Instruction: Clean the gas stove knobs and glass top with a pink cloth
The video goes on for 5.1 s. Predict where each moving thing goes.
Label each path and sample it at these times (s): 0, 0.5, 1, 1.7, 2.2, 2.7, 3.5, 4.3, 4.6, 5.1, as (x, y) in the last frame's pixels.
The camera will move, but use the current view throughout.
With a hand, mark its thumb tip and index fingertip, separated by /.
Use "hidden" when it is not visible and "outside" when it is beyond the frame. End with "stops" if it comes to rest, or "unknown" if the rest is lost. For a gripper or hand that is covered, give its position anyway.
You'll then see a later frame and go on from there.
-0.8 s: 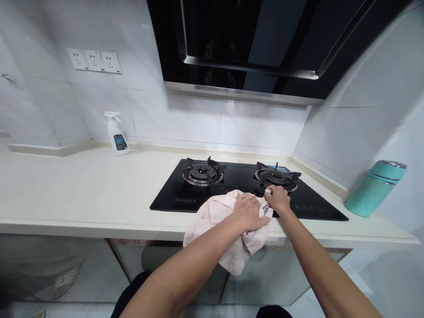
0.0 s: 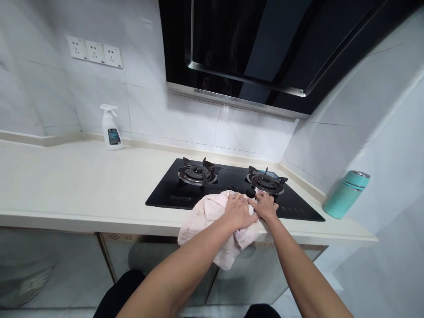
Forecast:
pink cloth: (219, 224) (220, 224) (214, 223) (212, 223) (218, 224) (209, 225) (210, 223) (209, 225) stops
left hand: (257, 215)/(248, 200) (257, 214)/(248, 203) (250, 222)/(245, 207) (211, 219)/(212, 202) (210, 220)/(210, 200) (243, 221)/(240, 207) (251, 223)/(247, 212) (262, 211)/(247, 203) (249, 199)/(244, 203) (246, 201)/(244, 201)
right hand: (249, 198)/(252, 197) (251, 198)/(254, 199) (247, 205)/(243, 202) (235, 200)/(234, 197) (253, 206)/(253, 203) (253, 209)/(248, 202) (261, 207)/(256, 201) (257, 194)/(255, 190) (257, 194)/(257, 197) (254, 192)/(253, 194)

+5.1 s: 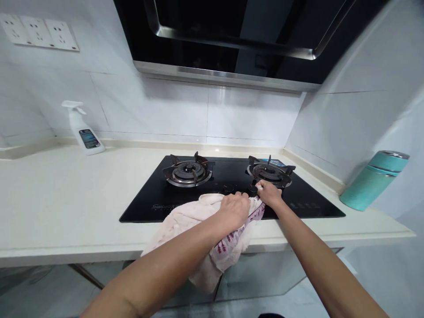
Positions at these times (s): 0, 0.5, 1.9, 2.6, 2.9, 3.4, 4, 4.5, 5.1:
pink cloth: (207, 237) (206, 236) (208, 237) (210, 235) (206, 238) (201, 242) (208, 240) (202, 244) (201, 242)
left hand: (246, 204)/(244, 203) (245, 203)/(244, 204) (246, 214)/(246, 211) (243, 223)/(247, 220) (234, 226)/(239, 222) (234, 229)/(238, 223) (241, 219)/(243, 216) (246, 236)/(231, 230) (236, 224)/(235, 218)
right hand: (256, 188)/(255, 190) (255, 188)/(253, 189) (246, 187)/(249, 189) (242, 189)/(246, 189) (253, 193)/(256, 193) (257, 193)/(260, 196) (252, 186)/(253, 189) (261, 197)/(264, 202) (241, 184)/(244, 185)

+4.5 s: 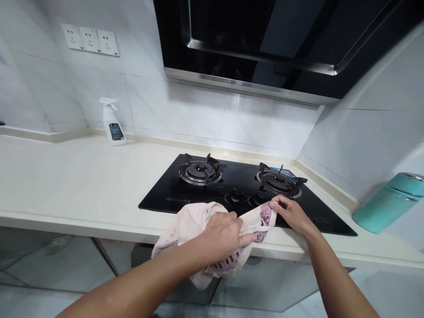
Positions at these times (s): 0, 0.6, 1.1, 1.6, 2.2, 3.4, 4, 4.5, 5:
pink cloth: (209, 238) (207, 237) (211, 236) (208, 234) (210, 231) (217, 236) (215, 238) (220, 237) (214, 240)
left hand: (252, 236)/(237, 229) (242, 224)/(242, 219) (255, 212)/(252, 211) (246, 219)/(247, 220) (247, 219)/(246, 218) (253, 208)/(251, 210) (243, 221)/(244, 220) (252, 212)/(251, 214) (243, 225)/(243, 223)
right hand: (269, 202)/(271, 207) (249, 188)/(253, 189) (270, 192)/(270, 194) (266, 194)/(266, 196) (266, 195)/(266, 198) (276, 194)/(275, 196) (264, 196)/(260, 197) (275, 195)/(270, 195) (271, 193)/(266, 191)

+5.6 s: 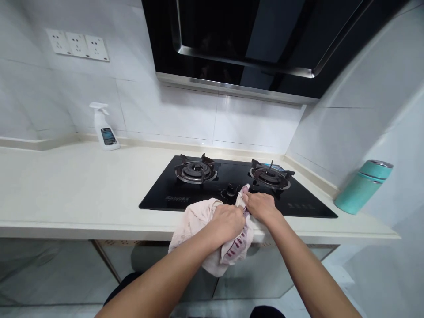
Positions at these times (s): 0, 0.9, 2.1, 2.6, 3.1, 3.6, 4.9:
pink cloth: (212, 233) (213, 231) (215, 233) (215, 231) (208, 224) (196, 217) (194, 217)
left hand: (239, 217)/(239, 217) (257, 232)/(247, 221) (238, 229)/(227, 223) (221, 211)/(212, 218) (211, 192)/(202, 196) (202, 186)/(203, 183) (220, 196)/(220, 197)
right hand: (244, 195)/(244, 193) (260, 195)/(257, 191) (237, 200)/(235, 195) (238, 209)/(234, 205) (251, 217)/(247, 210) (251, 206)/(246, 199) (246, 190)/(245, 193)

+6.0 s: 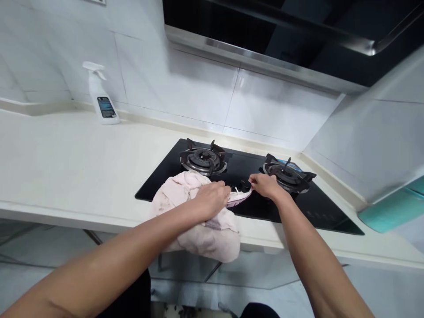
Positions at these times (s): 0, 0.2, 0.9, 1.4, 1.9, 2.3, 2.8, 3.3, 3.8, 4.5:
left hand: (228, 194)/(225, 199) (235, 193)/(232, 197) (230, 197)/(226, 200) (225, 199)/(221, 204) (234, 193)/(232, 197) (226, 195)/(220, 202) (223, 204)/(223, 200) (214, 199)/(217, 197) (219, 182)/(222, 184) (239, 199)/(231, 203)
right hand: (253, 185)/(251, 188) (248, 180)/(250, 183) (249, 181)/(248, 186) (247, 182)/(247, 187) (246, 178)/(247, 180) (250, 182)/(249, 186) (252, 192)/(255, 193) (252, 177)/(252, 180) (247, 170)/(246, 171) (247, 182)/(244, 182)

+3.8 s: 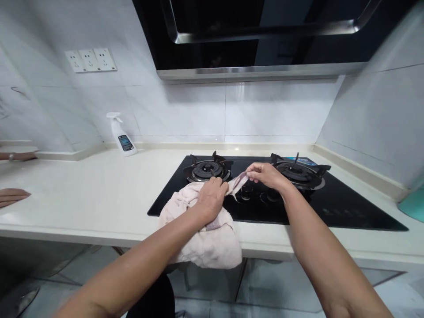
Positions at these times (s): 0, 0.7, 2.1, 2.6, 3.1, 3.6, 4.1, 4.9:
left hand: (221, 190)/(225, 192) (241, 204)/(236, 209) (234, 209)/(240, 214) (238, 205)/(243, 203) (240, 207)/(240, 210) (237, 212)/(235, 217) (234, 212)/(232, 219) (234, 209)/(233, 216)
right hand: (247, 174)/(247, 175) (252, 186)/(250, 187) (248, 184)/(247, 186) (250, 182)/(252, 182) (254, 185)/(253, 186) (254, 189)/(252, 191) (254, 191)/(253, 193) (255, 196)/(259, 196)

